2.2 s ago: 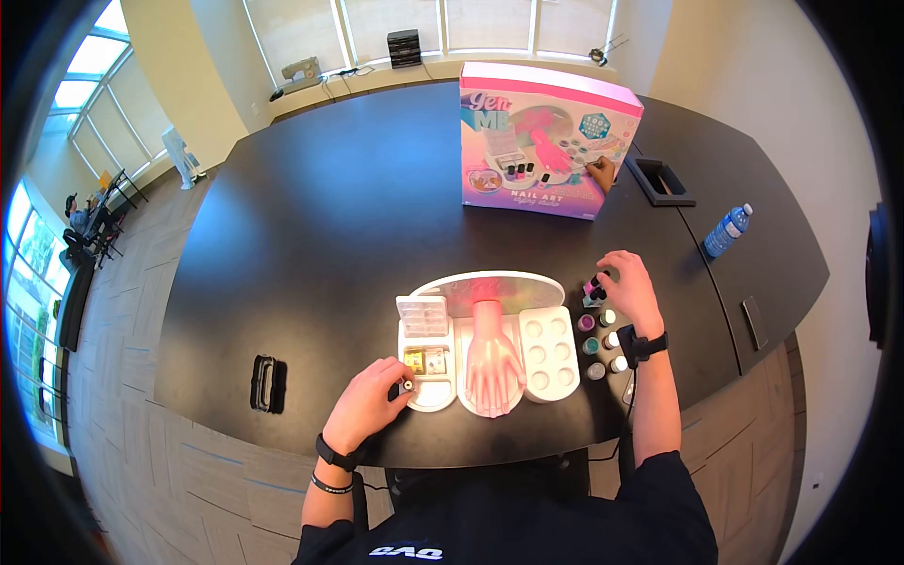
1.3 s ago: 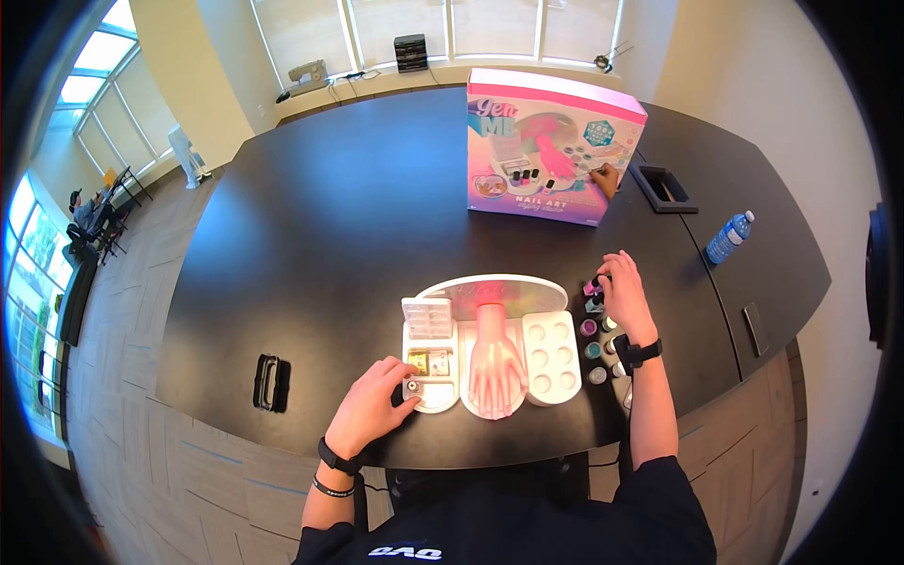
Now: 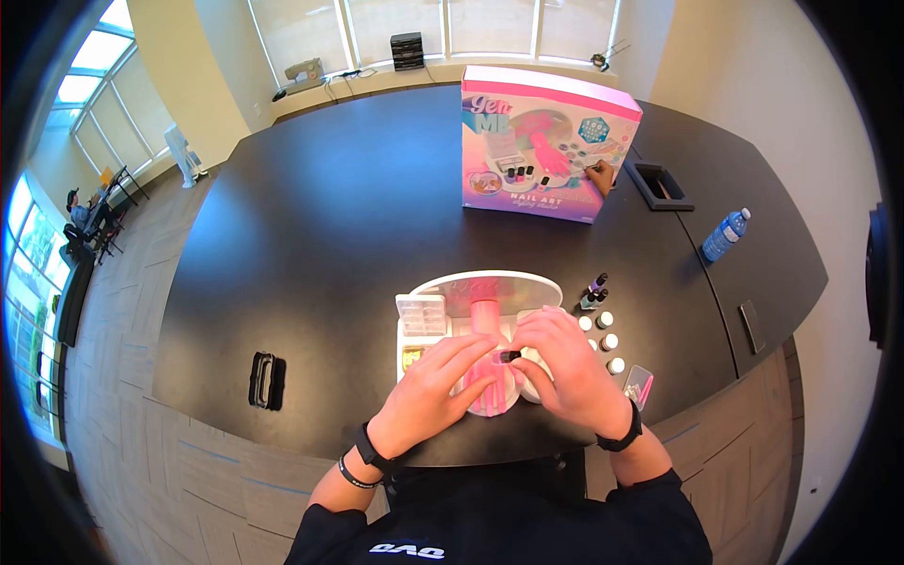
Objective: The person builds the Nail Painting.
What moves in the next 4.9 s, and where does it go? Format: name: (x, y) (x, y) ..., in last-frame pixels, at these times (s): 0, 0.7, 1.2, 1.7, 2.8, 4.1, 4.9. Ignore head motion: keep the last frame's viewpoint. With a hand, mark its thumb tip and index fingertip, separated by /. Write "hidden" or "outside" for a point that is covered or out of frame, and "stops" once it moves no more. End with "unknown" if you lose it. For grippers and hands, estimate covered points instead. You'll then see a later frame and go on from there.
pink nail polish bottle: (504, 356) (447, 368) (423, 380) (418, 383) (417, 383) hidden hidden
purple nail polish bottle: (597, 284) (597, 284) (597, 284) (597, 284) (602, 287) (557, 316) (472, 378)
left hand: (491, 377)/(496, 338) (454, 379)/(454, 356) (425, 385)/(427, 371) (421, 387)/(421, 375) (418, 390)/(416, 372) (441, 392)/(443, 364) (471, 393)/(470, 355)
right hand: (515, 361)/(515, 341) (517, 357)/(518, 332) (578, 308)/(580, 292) (609, 282)/(606, 270) (614, 281)/(610, 273) (569, 319)/(572, 308) (479, 389)/(477, 370)

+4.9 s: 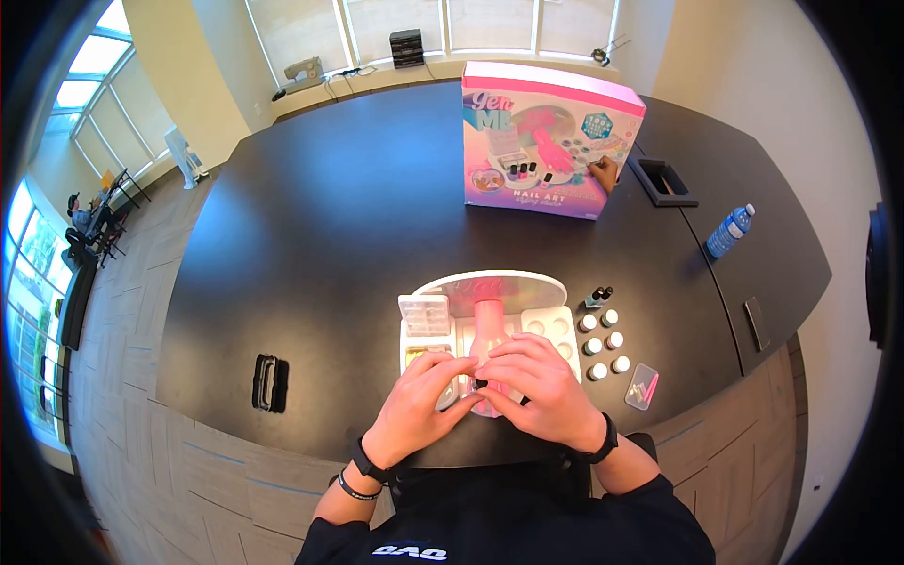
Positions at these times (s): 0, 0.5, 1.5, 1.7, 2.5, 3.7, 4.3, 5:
purple nail polish bottle: (476, 383) (447, 388) (430, 388) (430, 387) (422, 386) (409, 387) hidden hidden
teal nail polish bottle: (593, 299) (593, 299) (593, 299) (593, 299) (593, 299) (600, 295) (528, 344) (463, 384)
white nail polish bottle: (605, 295) (605, 295) (605, 295) (605, 295) (605, 294) (613, 294) (540, 343) (508, 360)
left hand: (475, 394)/(474, 357) (450, 394)/(457, 372) (435, 391)/(438, 378) (435, 391)/(437, 378) (430, 394)/(435, 371) (413, 393)/(415, 366) (439, 392)/(438, 367) (460, 391)/(458, 361)
right hand: (483, 391)/(481, 372) (501, 376)/(501, 355) (591, 318)/(593, 305) (605, 305)/(607, 294) (603, 301)/(601, 282) (604, 300)/(604, 282) (536, 347)/(529, 328) (479, 389)/(463, 369)

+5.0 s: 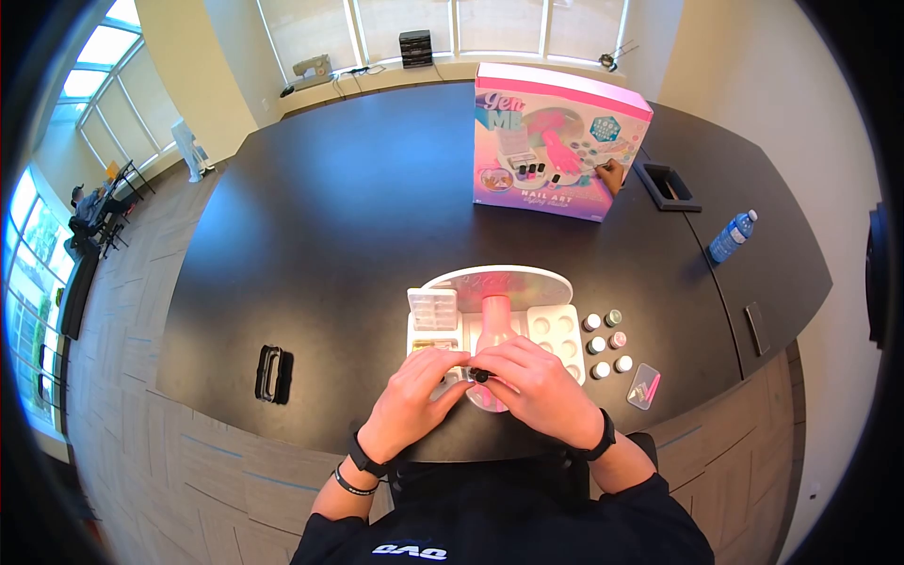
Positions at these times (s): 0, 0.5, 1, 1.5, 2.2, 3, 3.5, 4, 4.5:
teal nail polish bottle: (473, 374) (421, 380) (417, 391) (421, 396) (422, 394) (421, 393) (419, 392) (420, 391) (433, 391)
white nail polish bottle: (517, 352) (494, 362) (496, 365) (478, 372) (462, 384) (443, 391) stops
left hand: (468, 383)/(468, 353) (428, 386)/(426, 363) (422, 397)/(421, 378) (425, 402)/(427, 386) (421, 398)/(422, 386) (421, 398)/(421, 384) (418, 398)/(418, 382) (422, 399)/(418, 381) (441, 396)/(434, 380)
right hand: (487, 381)/(473, 360) (491, 369)/(490, 353) (500, 368)/(497, 356) (496, 379)/(481, 368) (481, 389)/(472, 382) (455, 397)/(448, 388) (447, 395)/(445, 386) (452, 391)/(450, 381) (517, 350)/(521, 342)

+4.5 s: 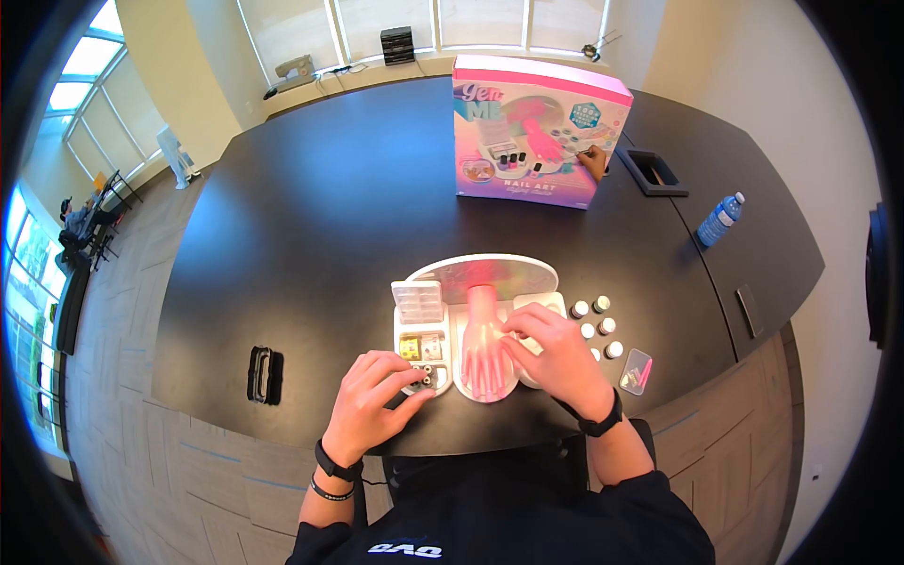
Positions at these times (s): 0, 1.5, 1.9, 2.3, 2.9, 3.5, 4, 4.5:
purple glitter jar: (579, 309) (581, 308) (583, 304) (566, 304) (532, 312) stops
left hand: (429, 388)/(421, 372) (420, 370)/(416, 361) (417, 369)/(415, 355) (423, 373)/(417, 336) (415, 374)/(404, 338) stops
right hand: (504, 338)/(507, 331) (580, 314)/(582, 302) (581, 308)/(583, 298) (565, 308)/(569, 298) (531, 317)/(534, 303) (529, 319)/(532, 305) (553, 312)/(558, 296) (601, 304)/(606, 289)

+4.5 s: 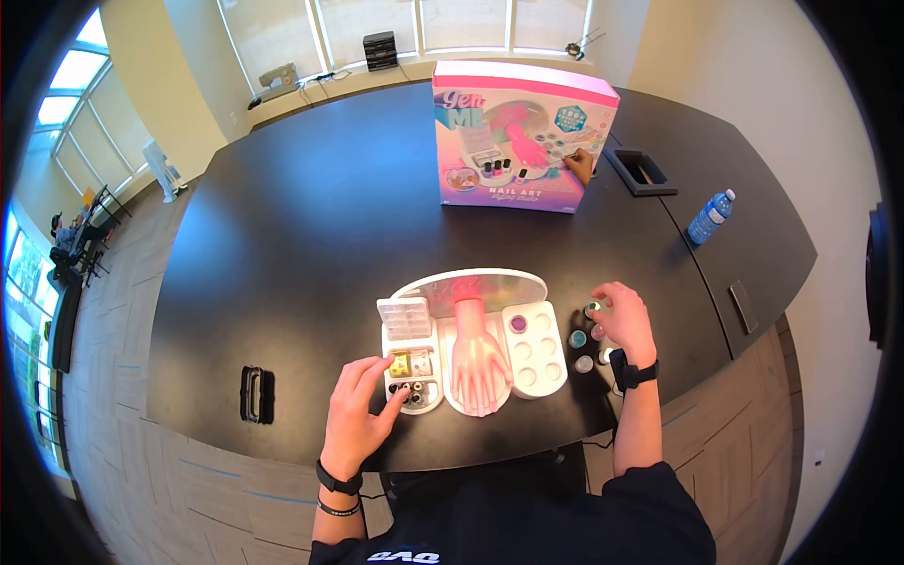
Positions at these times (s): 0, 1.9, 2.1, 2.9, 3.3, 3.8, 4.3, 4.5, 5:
green glitter jar: (593, 309) (548, 318) stops
teal glitter jar: (578, 339) hidden hidden hidden (579, 336) (579, 335) (574, 326) (555, 331) (527, 347)
right hand: (592, 310)/(596, 295) (549, 326)/(550, 305) (544, 328)/(544, 307) (555, 326)/(556, 305) (578, 345)/(578, 324) (576, 344)/(576, 326) (571, 336)/(572, 317) (554, 341)/(554, 321) (525, 355)/(525, 337)

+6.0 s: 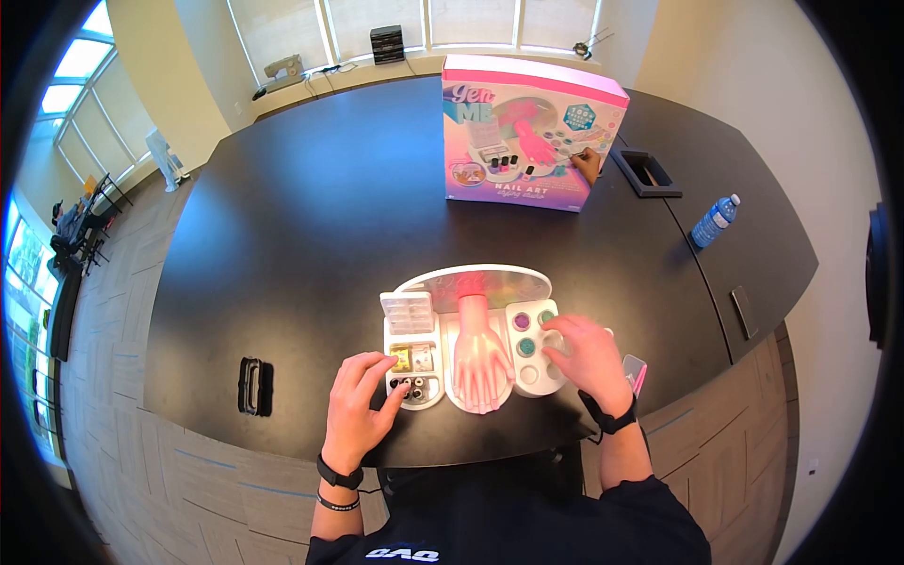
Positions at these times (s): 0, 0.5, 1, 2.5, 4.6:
pink glitter jar: (602, 332) (601, 330) (600, 334) (555, 343) (551, 344)
right hand: (544, 349)/(545, 328) (594, 336)/(597, 315) (597, 338)/(600, 318) (548, 347)/(552, 320) (591, 375)/(588, 350)

